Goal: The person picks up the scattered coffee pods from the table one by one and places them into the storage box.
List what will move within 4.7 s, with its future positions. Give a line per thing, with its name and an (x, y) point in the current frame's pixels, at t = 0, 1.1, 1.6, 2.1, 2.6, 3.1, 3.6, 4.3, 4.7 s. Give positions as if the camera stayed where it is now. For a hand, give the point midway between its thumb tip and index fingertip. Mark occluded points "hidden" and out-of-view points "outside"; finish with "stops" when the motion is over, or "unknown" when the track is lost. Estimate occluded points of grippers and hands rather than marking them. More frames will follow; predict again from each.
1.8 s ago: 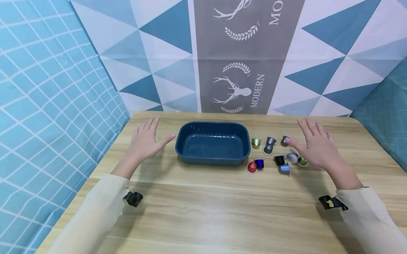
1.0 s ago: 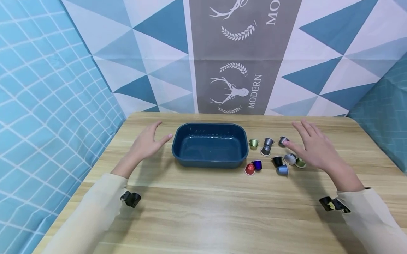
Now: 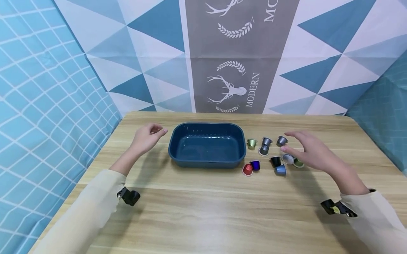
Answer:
left hand: (159, 129) (168, 137) stops
right hand: (282, 141) (266, 154) (257, 162) (249, 170) (244, 172) (243, 174) stops

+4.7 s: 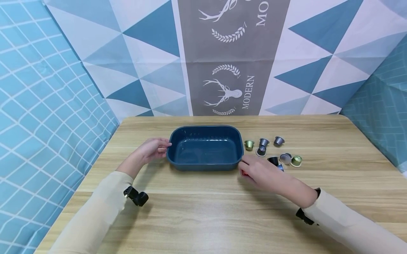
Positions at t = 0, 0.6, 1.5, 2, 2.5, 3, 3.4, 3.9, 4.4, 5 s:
red coffee pod: (244, 171) (240, 172) (233, 154) (222, 146) (214, 140) (206, 134) (197, 131) (190, 129) (185, 131) (182, 139)
right hand: (239, 176) (234, 175) (226, 158) (216, 151) (207, 145) (200, 140) (192, 137) (184, 136) (179, 137) (178, 144)

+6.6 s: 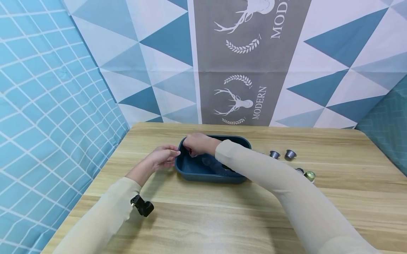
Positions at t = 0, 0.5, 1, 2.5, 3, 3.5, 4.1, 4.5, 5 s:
right hand: (186, 154) (189, 152) (191, 159) (205, 158) (214, 160) (229, 162) (249, 163) (264, 165) (275, 176)

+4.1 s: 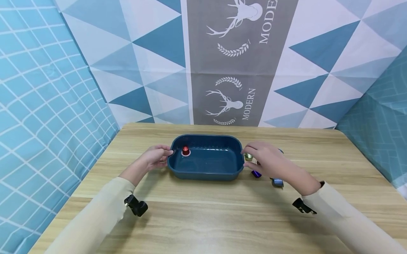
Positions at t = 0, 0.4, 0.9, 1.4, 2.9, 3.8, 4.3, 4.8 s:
light blue coffee pod: (278, 182) (278, 182) (278, 182) (278, 180) (267, 172) (257, 159) (246, 152) (234, 148)
right hand: (240, 161) (253, 162) (264, 173) (270, 183) (261, 177) (250, 162) (239, 154) (227, 151)

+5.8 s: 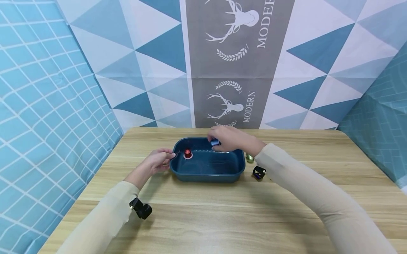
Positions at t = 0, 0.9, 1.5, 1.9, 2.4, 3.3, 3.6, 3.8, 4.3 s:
light blue coffee pod: (215, 143) (201, 144) (196, 149) hidden hidden hidden (195, 152) stops
right hand: (208, 146) (195, 147) (192, 152) (191, 156) (189, 155) (190, 152) (193, 152) (197, 152) (204, 155)

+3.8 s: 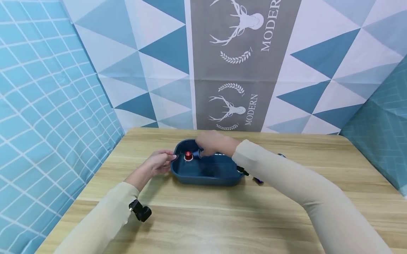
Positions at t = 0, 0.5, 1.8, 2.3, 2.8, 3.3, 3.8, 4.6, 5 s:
dark indigo coffee pod: (258, 181) (258, 181) (258, 181) (258, 181) (258, 176) (259, 177) (259, 177) (258, 172) (260, 168)
right hand: (199, 154) (206, 157) (243, 166) (252, 173) (255, 179) (253, 181) (252, 180) (252, 175) (252, 171)

